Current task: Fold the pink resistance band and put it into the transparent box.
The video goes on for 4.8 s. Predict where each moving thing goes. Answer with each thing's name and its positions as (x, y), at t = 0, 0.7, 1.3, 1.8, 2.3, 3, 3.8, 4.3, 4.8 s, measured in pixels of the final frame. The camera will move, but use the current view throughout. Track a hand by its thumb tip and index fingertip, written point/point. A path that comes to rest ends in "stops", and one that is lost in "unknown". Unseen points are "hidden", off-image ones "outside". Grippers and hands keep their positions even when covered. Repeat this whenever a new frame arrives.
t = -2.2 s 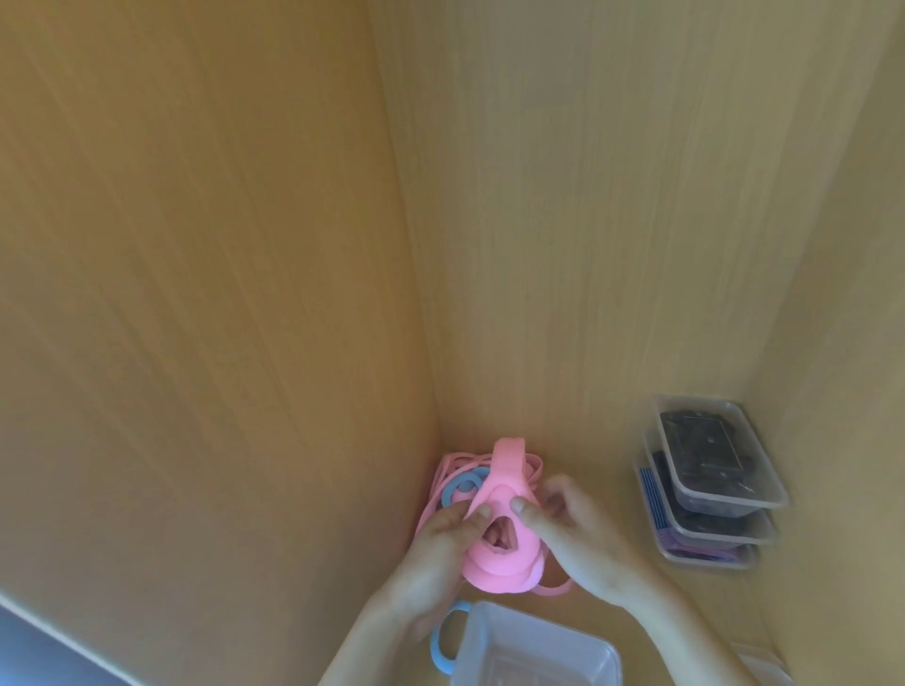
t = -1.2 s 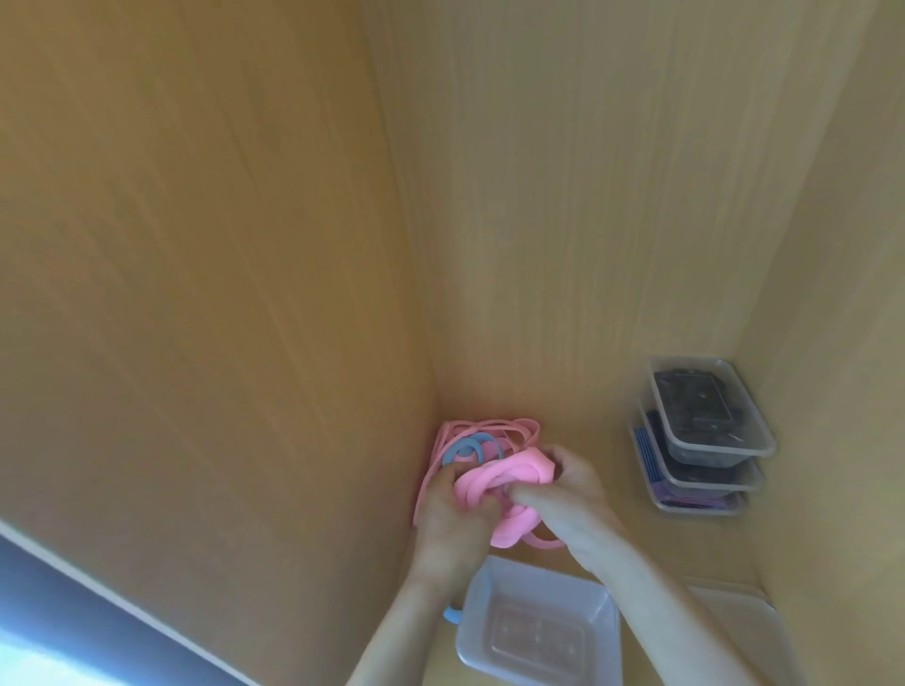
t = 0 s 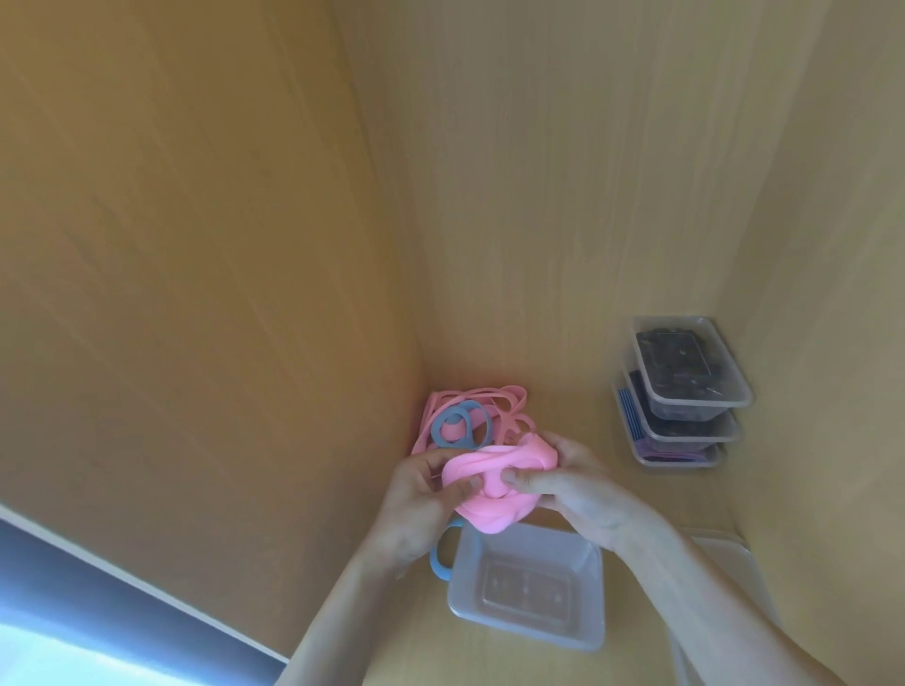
pink resistance band bundle: (499, 481) (496, 500) (510, 493) (524, 518) (519, 536) (525, 579) (522, 593) (532, 589) (532, 589)
transparent plastic lid: (728, 594) (728, 594) (728, 594) (728, 594) (728, 594) (728, 594) (728, 594) (701, 567) (697, 567)
left hand: (479, 483)/(484, 459) (467, 489)/(491, 461) (483, 488)/(496, 465) (504, 491)/(507, 474) (504, 508)/(492, 492) (517, 586)/(509, 531) (515, 583)/(526, 569) (521, 573)/(528, 566) (520, 577)/(525, 572)
right hand: (500, 485)/(499, 452) (507, 516)/(511, 476) (515, 495)/(496, 464) (543, 506)/(515, 486) (536, 529)/(519, 521) (543, 563)/(562, 563) (528, 569)/(531, 566) (659, 624)/(697, 628) (675, 617)/(705, 623)

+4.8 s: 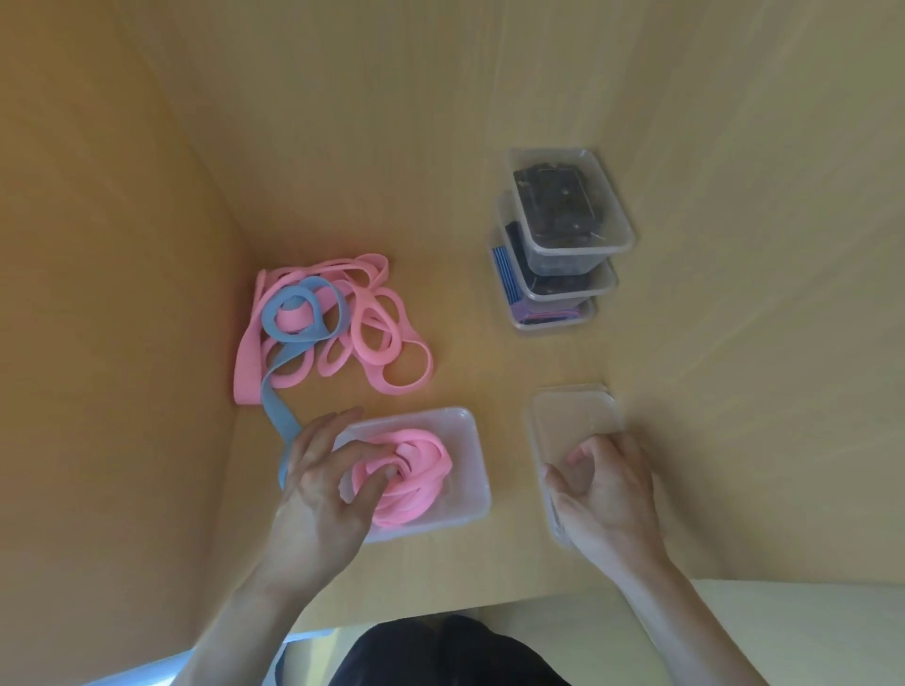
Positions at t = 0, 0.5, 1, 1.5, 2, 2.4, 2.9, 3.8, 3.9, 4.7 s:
pink resistance band bundle: (404, 475) (402, 475) (400, 478) (400, 478) (400, 478) (400, 478) (400, 478) (400, 478) (400, 478) (394, 458)
transparent plastic box: (416, 474) (416, 474) (416, 474) (416, 474) (399, 477) (406, 477) (396, 475) (401, 477) (401, 479) (386, 470)
transparent plastic lid: (583, 455) (538, 410) (385, 459) (367, 477) (389, 470) (396, 471) (385, 467) (392, 476) (392, 478) (378, 468)
left hand: (389, 469)/(395, 462) (389, 467)/(389, 444) (354, 455)/(359, 462) (328, 454)/(295, 418) (340, 462)/(321, 424) (338, 465)/(352, 418) (375, 460)/(369, 402) (355, 461)/(368, 411) (358, 461)/(369, 409) (326, 474)/(320, 408)
right hand: (543, 467)/(568, 467) (542, 462)/(547, 463) (453, 475)/(463, 442) (473, 426)/(471, 427) (472, 424)/(469, 411) (480, 441)/(450, 401) (391, 496)/(412, 399) (396, 547)/(382, 418) (391, 549)/(382, 417) (380, 503)/(412, 411)

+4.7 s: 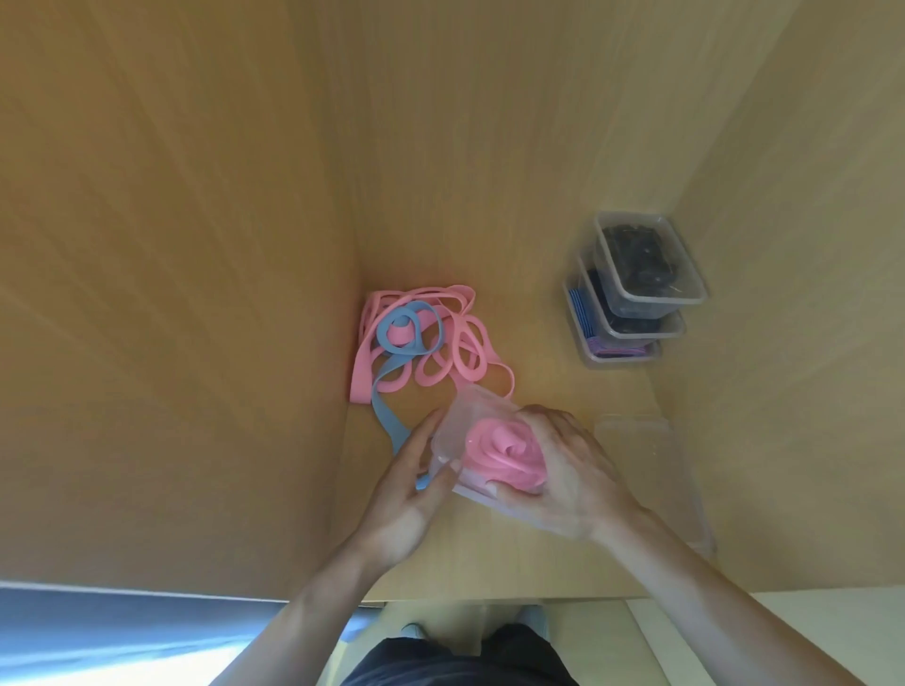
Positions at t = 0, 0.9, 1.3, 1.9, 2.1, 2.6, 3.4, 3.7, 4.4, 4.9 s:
pink resistance band bundle: (503, 454) (518, 434) (539, 433) (569, 376) (626, 280) (650, 218) (675, 225) stops
transparent plastic box: (505, 461) (515, 428) (544, 427) (576, 366) (649, 257) (688, 221) (693, 213) stops
transparent plastic lid: (509, 455) (528, 401) (555, 396) (589, 341) (668, 241) (699, 209) stops
pink resistance bands with loop handles: (454, 339) (454, 339) (454, 339) (454, 339) (454, 339) (454, 339) (454, 339) (454, 339) (481, 320) (517, 266)
blue resistance band: (402, 345) (402, 345) (402, 345) (402, 345) (402, 345) (402, 345) (402, 345) (402, 345) (402, 345) (434, 330)
left hand: (462, 457)/(448, 406) (480, 404)/(482, 368) (499, 386)/(491, 357) (507, 339)/(509, 323) (481, 366)/(492, 358) (453, 387)/(464, 380) (406, 399)/(419, 382) (390, 420)/(404, 407) (431, 405)/(452, 382) (433, 379)/(451, 370)
right hand: (494, 488)/(513, 419) (523, 423)/(527, 398) (535, 433)/(541, 397) (549, 475)/(547, 371) (609, 347)/(628, 245) (640, 266)/(662, 203) (582, 309)/(574, 294) (485, 378)/(481, 371) (522, 318)/(519, 332) (574, 260)/(562, 258)

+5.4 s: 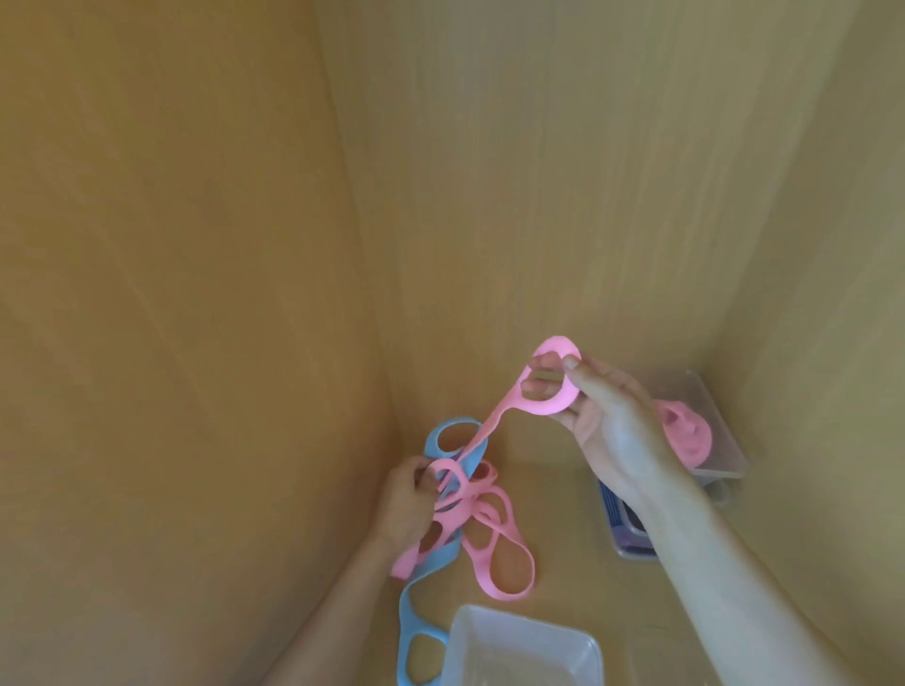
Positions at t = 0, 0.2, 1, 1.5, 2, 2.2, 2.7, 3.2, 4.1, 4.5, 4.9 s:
pink resistance bands with loop handles: (489, 424) (502, 381) (527, 364) (500, 360) (529, 376) (532, 378) (529, 384) (557, 357) (527, 391) (525, 406) (536, 419)
blue resistance band: (450, 481) (459, 469) (473, 526) stops
left hand: (426, 471)/(442, 474) (432, 428)/(450, 438) (438, 291)/(449, 301) (494, 246)/(508, 251) (518, 234)/(530, 217) (526, 228)/(518, 204) (510, 411)/(508, 399) (558, 395)/(527, 379) (521, 400)/(520, 413) (520, 416)/(518, 432) (509, 470)/(511, 458)
right hand: (564, 366)/(542, 367) (568, 301)/(546, 309) (532, 248)/(516, 271) (521, 216)/(498, 258) (519, 260)/(510, 244) (530, 263)/(520, 248) (539, 249)/(536, 242) (557, 231)/(546, 229) (558, 274)/(548, 241) (562, 289)/(540, 288) (560, 298)/(539, 295)

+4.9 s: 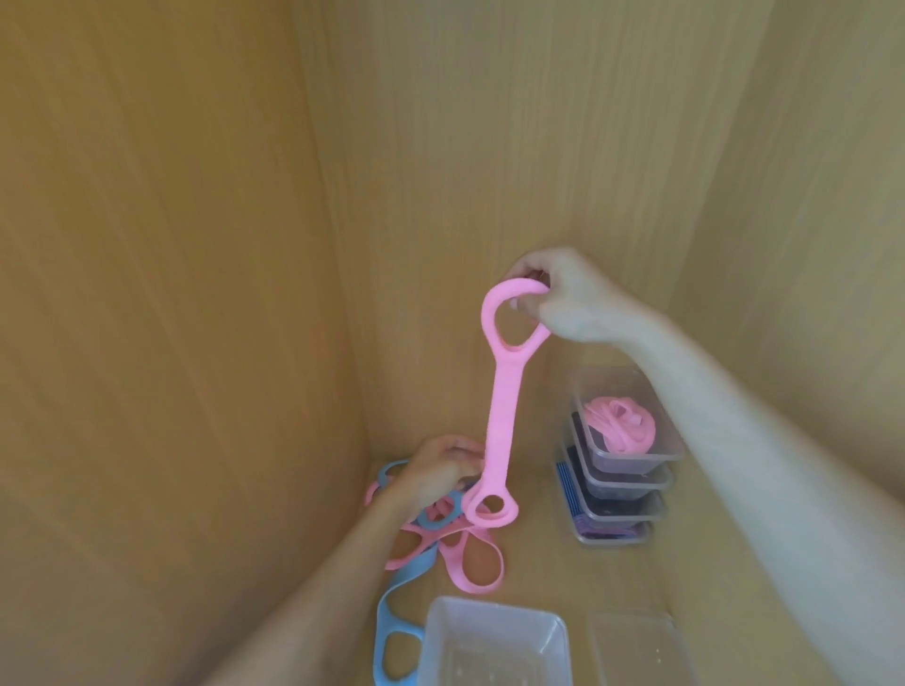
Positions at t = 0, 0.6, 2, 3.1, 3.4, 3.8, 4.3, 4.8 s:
pink resistance bands with loop handles: (502, 410) (518, 420) (542, 414) (523, 383) (526, 365) (537, 351) (527, 356) (530, 358)
left hand: (478, 469)/(480, 458) (444, 554)/(447, 542) (462, 387)/(476, 380) (510, 302)/(526, 300) (504, 302)/(530, 287) (550, 419)/(535, 396) (506, 408)/(515, 413) (540, 437)/(507, 412)
right hand: (524, 303)/(505, 300) (532, 317)/(512, 308) (546, 311)/(536, 295) (560, 234)/(543, 241) (534, 244)/(527, 237) (543, 224)/(539, 219) (545, 219)/(542, 212) (548, 225)/(544, 220)

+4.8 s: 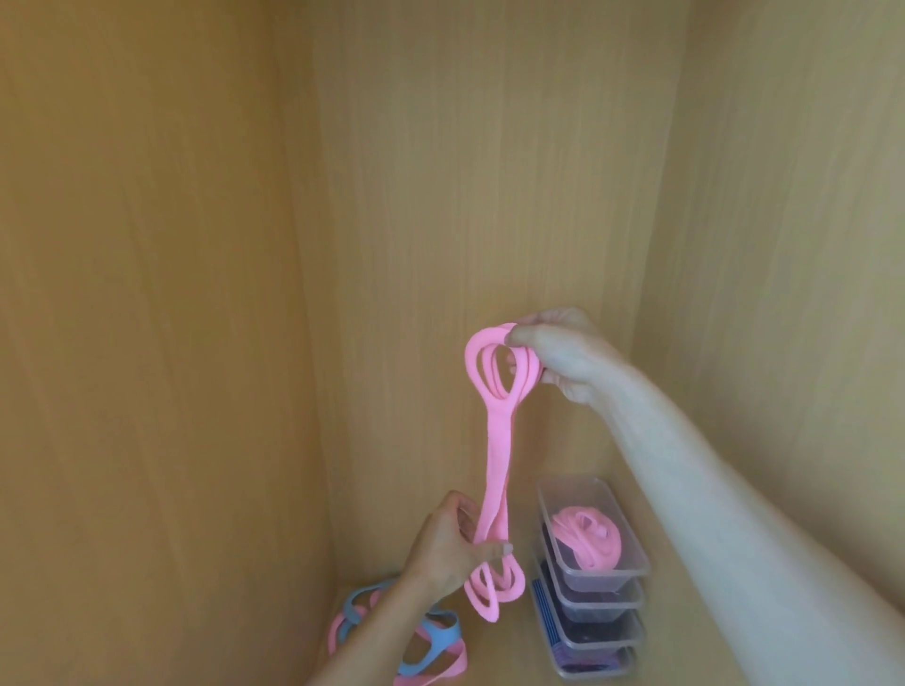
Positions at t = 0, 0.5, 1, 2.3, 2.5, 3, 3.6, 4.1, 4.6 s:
pink resistance bands with loop handles: (498, 467) (493, 462) (491, 478) (424, 493) (422, 487) (406, 502) (459, 562) (463, 603) (450, 625)
left hand: (513, 551)/(480, 522) (518, 509)/(507, 485) (500, 501)/(495, 509) (399, 406)/(409, 411) (387, 405)/(396, 408) (335, 440)/(360, 436) (382, 580)/(396, 570) (463, 594)/(472, 591) (452, 618)/(458, 611)
right hand: (507, 346)/(504, 341) (499, 329)/(487, 325) (539, 340)/(525, 337) (437, 557)/(422, 561) unknown

